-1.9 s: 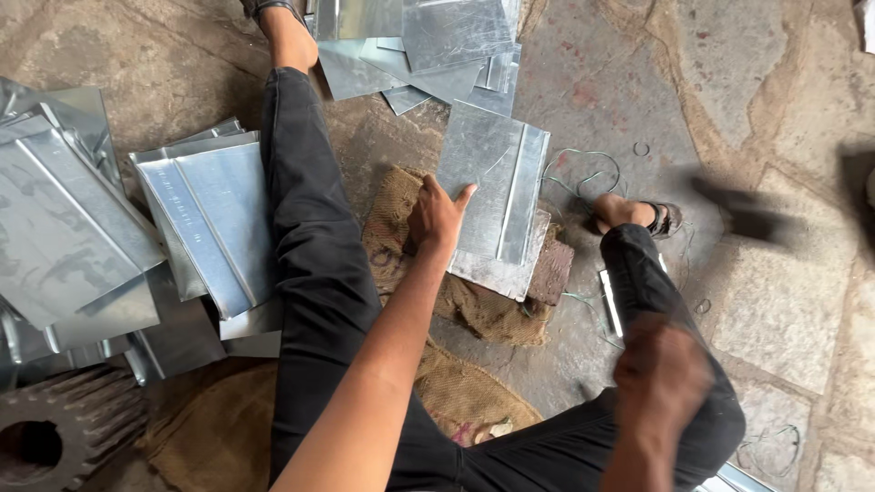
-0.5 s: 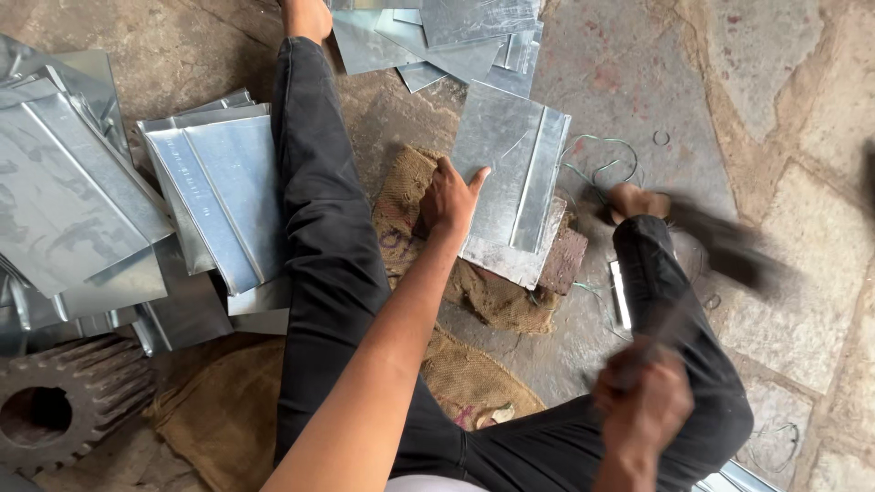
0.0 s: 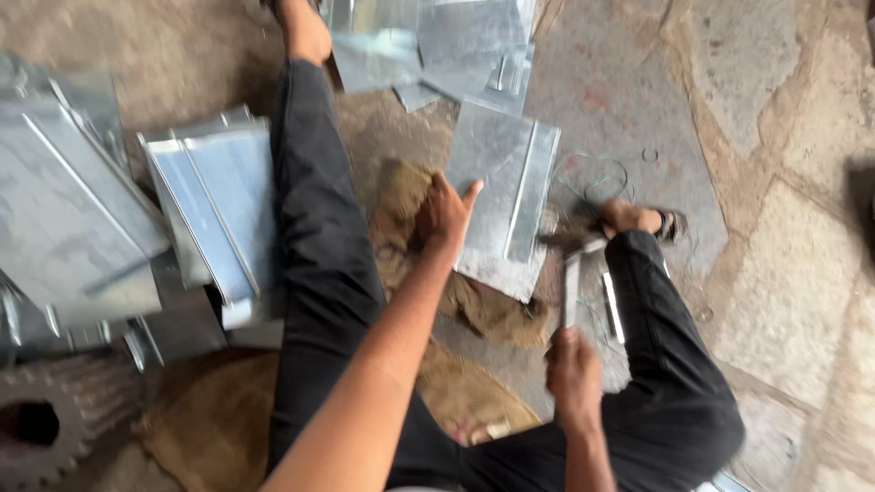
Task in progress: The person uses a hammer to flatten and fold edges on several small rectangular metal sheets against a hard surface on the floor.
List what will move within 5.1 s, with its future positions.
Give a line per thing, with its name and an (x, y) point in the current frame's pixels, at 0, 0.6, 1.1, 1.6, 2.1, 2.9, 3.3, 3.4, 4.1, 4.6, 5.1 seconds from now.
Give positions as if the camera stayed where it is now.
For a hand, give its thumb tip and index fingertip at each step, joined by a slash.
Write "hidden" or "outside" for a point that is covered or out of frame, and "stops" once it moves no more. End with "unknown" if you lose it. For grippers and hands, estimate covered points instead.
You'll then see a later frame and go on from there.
rectangular ribbed metal sheet: (503, 182) (505, 176) (500, 167) (500, 168) (497, 166) (501, 170) (499, 164) (502, 170) (480, 176) stops
ball-peen hammer: (570, 284) (571, 276) (543, 256) (542, 258) (570, 259) (569, 249) (542, 248) (556, 244) (527, 272) (555, 266) (570, 265)
left hand: (477, 174)/(435, 172) (482, 166)/(434, 158) (481, 171)/(441, 169) (479, 176)/(443, 180) (477, 172)/(441, 177) (477, 173)/(444, 178) (478, 169)/(444, 173) (479, 173)/(443, 173) (467, 213)/(422, 190) stops
right hand: (569, 326)/(552, 343) (569, 321)/(552, 338) (557, 300)/(543, 317) (560, 298)/(548, 312) (562, 295)/(556, 305) (559, 288)/(555, 292) (555, 287)/(550, 295) (554, 282)/(549, 296) (526, 310)/(541, 282) (546, 317)/(556, 286) (556, 323)/(557, 301)

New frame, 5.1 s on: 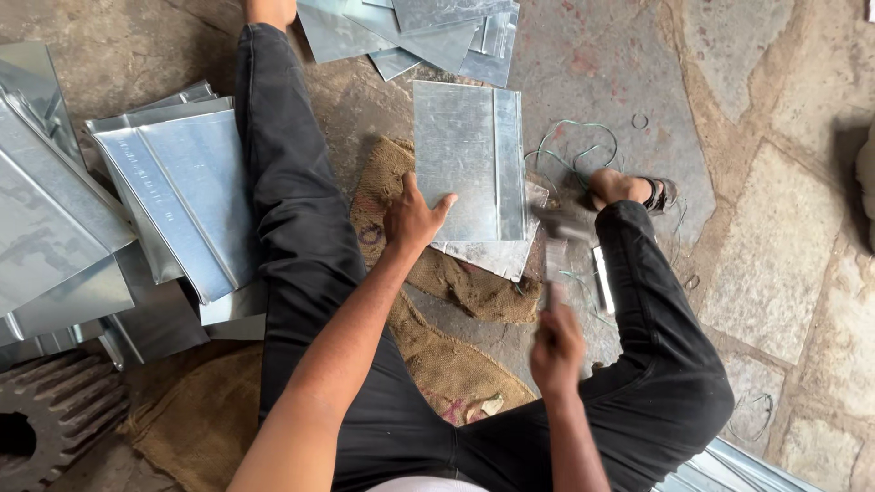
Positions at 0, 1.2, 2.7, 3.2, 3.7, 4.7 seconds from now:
rectangular ribbed metal sheet: (469, 161) (473, 171) (465, 175) (444, 214) (472, 196) (464, 204)
ball-peen hammer: (556, 260) (543, 273) (534, 257) (578, 279) (559, 286) (551, 307)
left hand: (453, 200)/(408, 179) (455, 202)/(412, 182) (446, 204)/(405, 182) (415, 226)/(383, 181) (504, 199)/(503, 159) (493, 234)/(507, 202)
right hand: (542, 317)/(543, 295) (543, 335)/(553, 305) (536, 308)/(542, 281) (571, 332)/(585, 305) (554, 336)/(568, 309) (540, 346)/(536, 327)

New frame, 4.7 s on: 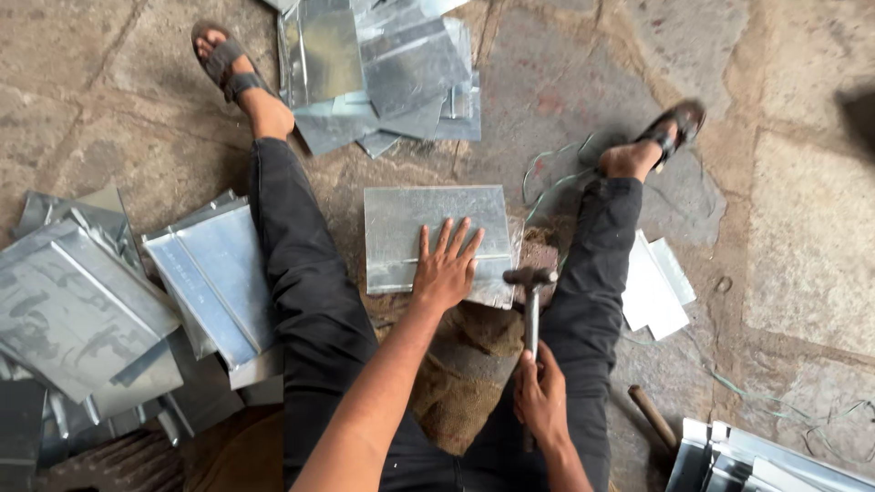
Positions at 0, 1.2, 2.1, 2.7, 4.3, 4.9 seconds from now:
ball-peen hammer: (530, 314) (548, 284) (717, 280) (688, 264) (557, 275) (633, 295)
left hand: (470, 259)/(477, 229) (466, 233)/(461, 202) (469, 232)/(464, 202) (468, 230)/(459, 200) stops
right hand: (525, 353)/(523, 337) (543, 321)/(538, 333) (641, 344)/(607, 336) (624, 334)/(605, 343) (547, 320)/(541, 336) (581, 324)/(562, 332)

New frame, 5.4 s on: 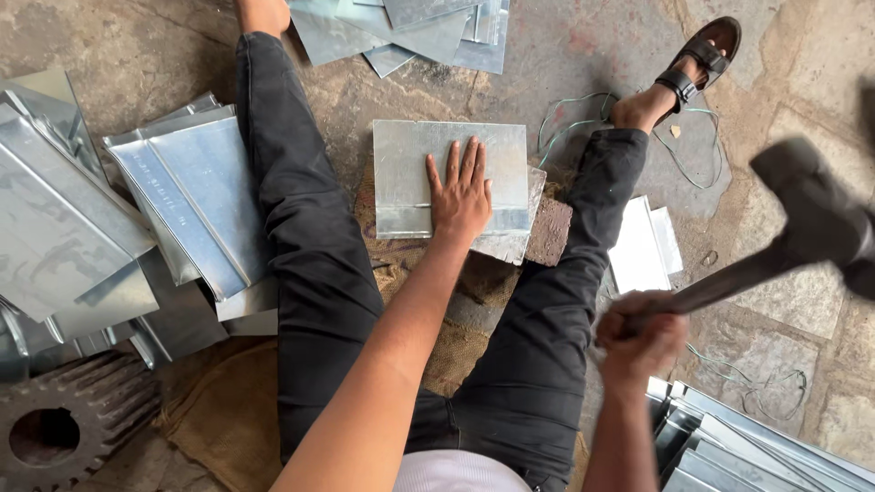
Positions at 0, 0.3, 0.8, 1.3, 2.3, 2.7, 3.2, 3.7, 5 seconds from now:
ball-peen hammer: (759, 267) (555, 243) (586, 246) (751, 299) (688, 208) (554, 238) (564, 237) (531, 242) (544, 240)
right hand: (657, 320)/(617, 317) (558, 289)/(547, 311) (576, 301)/(555, 309) (630, 320)/(596, 306) (635, 303)/(610, 312) (560, 285)/(556, 304) (559, 287)/(550, 309) (534, 288)/(537, 304) (538, 286)/(533, 299)

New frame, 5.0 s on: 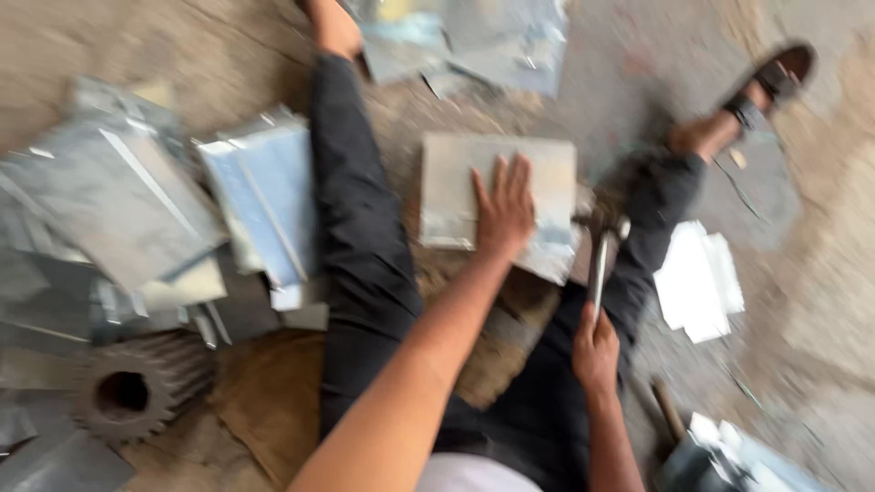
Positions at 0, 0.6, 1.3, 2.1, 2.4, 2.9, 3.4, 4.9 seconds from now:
rectangular ribbed metal sheet: (496, 193) (504, 193) (499, 180) (498, 208) (505, 209) (513, 217) (527, 241) (508, 235)
ball-peen hammer: (600, 262) (585, 266) (628, 278) (605, 304) (614, 311) (619, 317) (626, 312) (598, 264)
left hand: (535, 198)/(528, 162) (539, 205)/(535, 168) (535, 195)/(534, 160) (539, 259)/(533, 212) (512, 276)/(524, 240) (502, 235)/(511, 229) (543, 198)/(554, 182) (545, 201)/(551, 167)
right hand: (591, 308)/(585, 321) (580, 311)/(573, 332) (620, 335)/(605, 349) (608, 346)/(589, 365) (613, 348)/(590, 366) (613, 347)/(597, 367) (619, 345)/(605, 366) (585, 317)/(586, 324)

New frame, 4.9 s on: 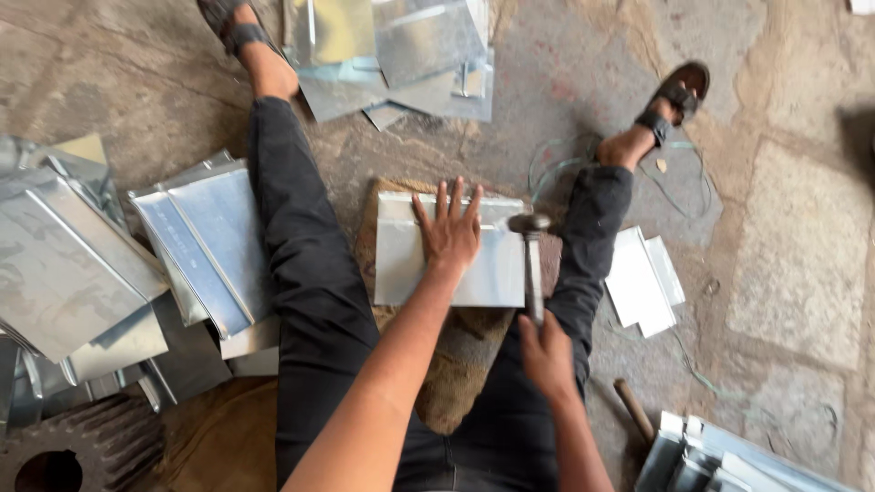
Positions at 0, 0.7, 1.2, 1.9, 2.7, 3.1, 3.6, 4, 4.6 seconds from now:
rectangular ribbed metal sheet: (450, 250) (454, 256) (453, 244) (452, 249) (454, 251) (451, 246) (450, 254) (451, 252) (500, 247)
ball-peen hammer: (532, 265) (548, 254) (540, 258) (514, 274) (671, 264) (584, 217) (578, 251) (540, 256) (583, 304)
left hand: (479, 214)/(480, 183) (479, 215)/(480, 183) (480, 214)/(480, 184) (481, 219)/(476, 184) (418, 250)/(386, 242) (416, 250)/(379, 235) (414, 251)/(379, 240) (413, 254)/(379, 243) (503, 335)/(489, 338)
right hand: (526, 317)/(529, 324) (554, 305)/(551, 320) (557, 300)/(547, 317) (514, 316)/(521, 325) (609, 319)/(582, 318) (570, 289)/(555, 311) (562, 295)/(553, 304) (545, 296)/(541, 307) (593, 332)/(566, 350)

